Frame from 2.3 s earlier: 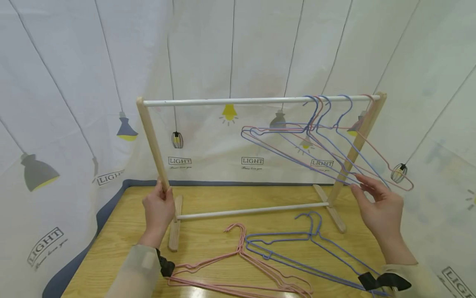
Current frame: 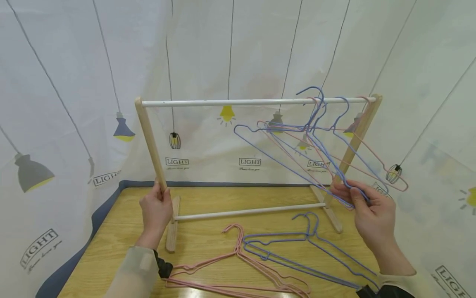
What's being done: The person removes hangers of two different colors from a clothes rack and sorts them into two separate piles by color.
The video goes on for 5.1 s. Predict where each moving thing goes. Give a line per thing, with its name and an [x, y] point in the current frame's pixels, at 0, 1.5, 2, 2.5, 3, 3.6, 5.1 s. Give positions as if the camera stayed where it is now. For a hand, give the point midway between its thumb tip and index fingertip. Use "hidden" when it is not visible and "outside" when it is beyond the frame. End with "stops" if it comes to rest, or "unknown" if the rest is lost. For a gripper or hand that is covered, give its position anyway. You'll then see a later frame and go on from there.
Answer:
blue notched wire hanger: [305, 149] [308, 249] stops
pink wire hanger: [305, 149] [305, 149] [305, 149] [305, 149] [305, 152] [301, 150] [246, 229]
right hand: [341, 183] [347, 265] [352, 267] [357, 230] [342, 199] [332, 184] [298, 245]

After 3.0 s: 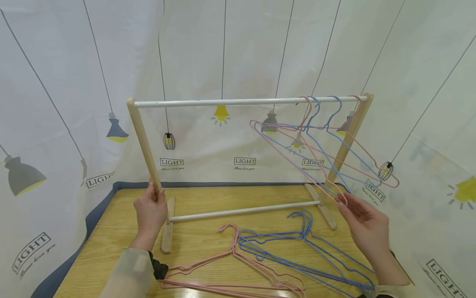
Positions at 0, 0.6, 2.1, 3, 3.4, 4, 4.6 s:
pink wire hanger: [298, 151] [294, 149] [241, 228] [235, 266] stops
right hand: [336, 197] [325, 183] [293, 243] [286, 261] [304, 226] [345, 185] [341, 181]

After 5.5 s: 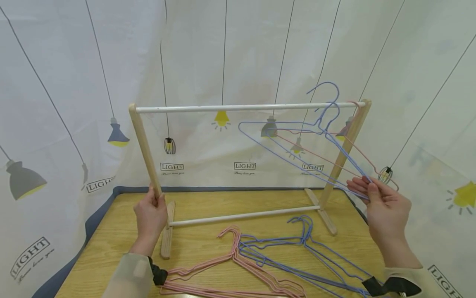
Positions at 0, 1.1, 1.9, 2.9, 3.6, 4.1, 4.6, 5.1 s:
blue wire hanger: [312, 150] [299, 229] [304, 253] stops
blue wire hanger: [324, 152] [324, 152] [324, 152] [324, 152] [322, 153] [318, 148] [314, 155] [303, 214]
right hand: [358, 176] [344, 244] [353, 273] [369, 205] [357, 186] [365, 181] [366, 192] [354, 241]

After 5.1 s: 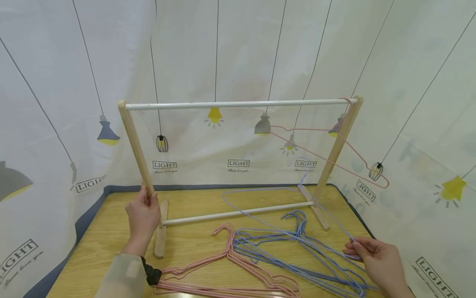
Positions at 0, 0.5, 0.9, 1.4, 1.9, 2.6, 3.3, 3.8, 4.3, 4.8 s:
blue wire hanger: [297, 210] [298, 246] stops
pink notched wire hanger: [332, 149] [332, 149] [332, 149] [332, 149] [332, 149] [332, 149] [328, 149] [335, 139] [309, 159] [256, 226]
right hand: [346, 236] [346, 261] [349, 271] [349, 269] [359, 232] [369, 172] [359, 179] [369, 173] [350, 192] [306, 233]

